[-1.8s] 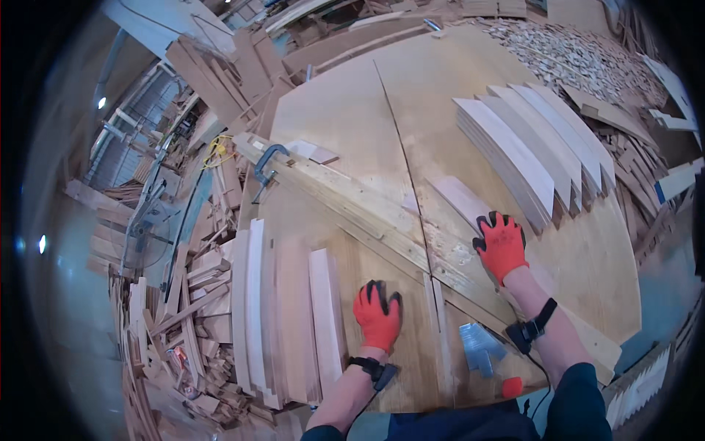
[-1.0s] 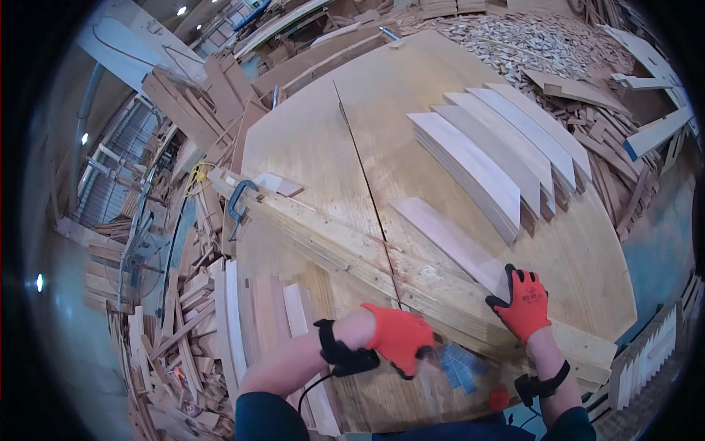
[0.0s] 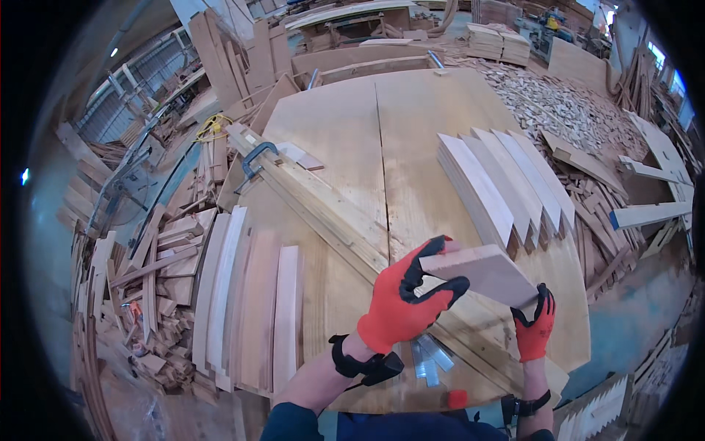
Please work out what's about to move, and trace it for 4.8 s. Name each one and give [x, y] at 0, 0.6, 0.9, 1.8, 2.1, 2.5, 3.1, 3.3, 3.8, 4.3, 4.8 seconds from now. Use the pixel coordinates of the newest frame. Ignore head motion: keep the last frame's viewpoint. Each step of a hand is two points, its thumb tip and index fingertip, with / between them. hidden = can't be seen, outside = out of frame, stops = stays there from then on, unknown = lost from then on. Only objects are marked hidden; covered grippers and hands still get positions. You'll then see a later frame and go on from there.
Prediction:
pinkish wooden plank: [485, 272] [391, 220] [360, 204] [356, 203] [354, 201] [353, 183] [358, 137] [357, 129] [359, 120] [357, 133] [355, 167]
left hand: [454, 287]/[441, 236] [366, 258]/[350, 238] [355, 253]/[342, 232] [355, 217]/[349, 206] [349, 213]/[345, 203] [347, 193]/[344, 186] [358, 146]/[355, 141] [358, 137]/[355, 133] [360, 128]/[356, 124] [360, 146]/[356, 140] [352, 177]/[346, 170]
right hand: [515, 312]/[541, 287] [434, 274]/[450, 243] [398, 241]/[408, 217] [413, 250]/[411, 230] [408, 252]/[413, 234] [405, 254]/[411, 239] [415, 190]/[419, 180] [414, 176]/[417, 167] [416, 165]/[420, 157] [417, 186]/[421, 178] [415, 228]/[423, 227]

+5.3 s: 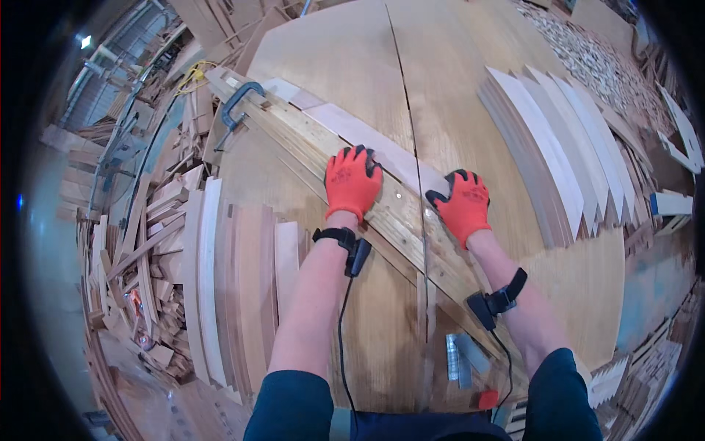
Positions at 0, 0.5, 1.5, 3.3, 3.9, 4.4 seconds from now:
pinkish wooden plank: [369, 140] [361, 158] [424, 165] hidden hidden hidden
pale wooden plank: [286, 281] [286, 281] [286, 281] [311, 312] [479, 228] [472, 247]
left hand: [379, 165]/[369, 151] [375, 189]/[360, 172] [360, 195]/[352, 180] [324, 329]/[301, 303] [343, 248]/[319, 230] [351, 250]/[329, 233]
right hand: [438, 194]/[455, 179] [503, 123]/[499, 122] [453, 205]/[463, 173] [414, 334]/[413, 298] [503, 262]/[513, 230] [478, 262]/[483, 239]

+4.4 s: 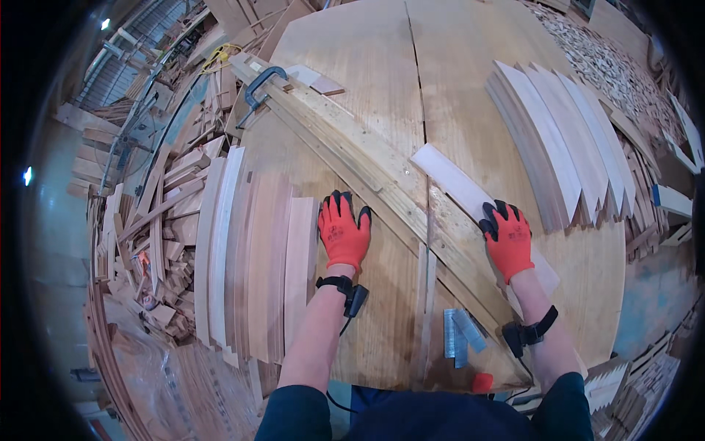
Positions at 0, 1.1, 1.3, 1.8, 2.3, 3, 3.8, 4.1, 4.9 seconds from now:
pale wooden plank: [483, 209] [460, 204] [462, 209] [464, 222] [476, 238] [470, 252] [491, 246] [496, 280] [485, 295]
small triangular wood offcut: hidden hidden hidden hidden [425, 203] [425, 203] [425, 203] [439, 219] hidden
left hand: [365, 212]/[345, 194] [367, 195]/[347, 177] [371, 192]/[353, 174] [373, 199]/[357, 181] [374, 205]/[357, 187] [365, 212]/[349, 193] [366, 221]/[359, 202] [426, 214]/[414, 187] [538, 292]/[551, 246]
right hand: [488, 231]/[493, 209] [454, 226]/[478, 201] [454, 224]/[478, 203] [452, 232]/[477, 212] [448, 235]/[477, 216] [437, 246]/[466, 228] [470, 261]/[488, 238] [475, 306]/[501, 290] [466, 324]/[490, 308]

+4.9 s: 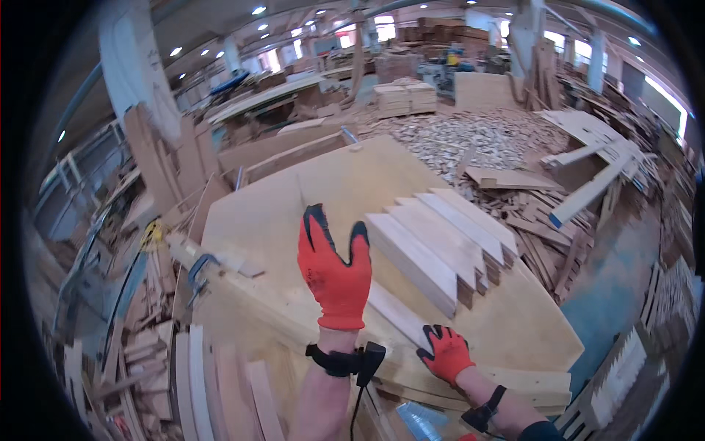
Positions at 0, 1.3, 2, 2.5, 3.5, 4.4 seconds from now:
pale wooden plank: [404, 319] [294, 288] [304, 294] [307, 291] [306, 291] [324, 322]
left hand: [382, 257]/[354, 226] [307, 308]/[301, 299] [299, 308]/[291, 299] [304, 302]/[297, 294] [309, 306]/[300, 296] [317, 336]/[309, 325]
right hand: [423, 355]/[430, 330] [344, 309]/[337, 294] [381, 343]/[380, 326] [384, 353]/[392, 340] [383, 349]/[397, 342] [405, 386]/[416, 377]

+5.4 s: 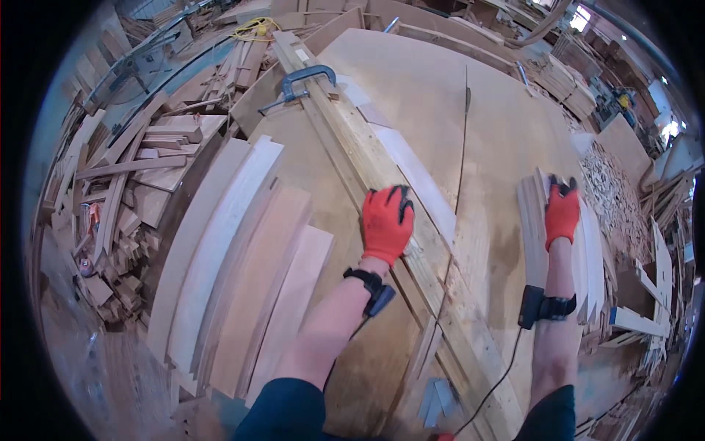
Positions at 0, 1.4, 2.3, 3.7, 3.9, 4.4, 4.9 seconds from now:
pale wooden plank: [416, 180] [578, 246] hidden hidden hidden hidden hidden
light wooden plank: hidden hidden hidden [475, 287] [477, 284] [469, 273] [468, 272]
left hand: [406, 208]/[401, 192] [294, 323]/[277, 293] [290, 319]/[277, 290] [370, 273]/[356, 247] [372, 268]/[355, 242] [371, 257]/[357, 231] [376, 252]/[366, 228]
right hand: [532, 186]/[543, 178] [573, 286]/[578, 270] [467, 378]/[467, 361] [482, 315]/[499, 294] [481, 314]/[499, 293] [473, 307]/[491, 293] [469, 303]/[487, 292]

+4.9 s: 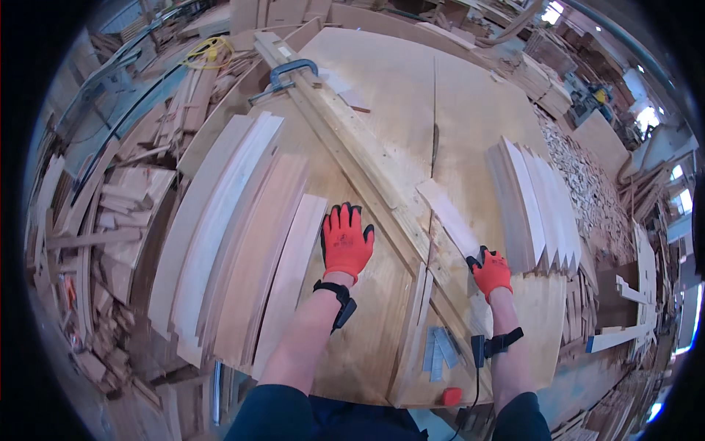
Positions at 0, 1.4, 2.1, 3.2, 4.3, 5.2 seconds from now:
light wooden plank: [463, 237] [464, 253] [473, 300] [473, 382] [381, 282] [384, 286]
small triangular wood offcut: hidden [416, 196] hidden [597, 319] hidden hidden
left hand: [370, 231]/[355, 209] [362, 247]/[345, 224] [346, 328]/[329, 305] [543, 400]/[569, 365] [380, 321]/[376, 293] [368, 303]/[363, 278]
right hand: [473, 266]/[487, 251] [464, 266]/[477, 256] [472, 327]/[489, 314] [458, 415]/[484, 395] [422, 341]/[425, 321] [431, 355]/[440, 333]

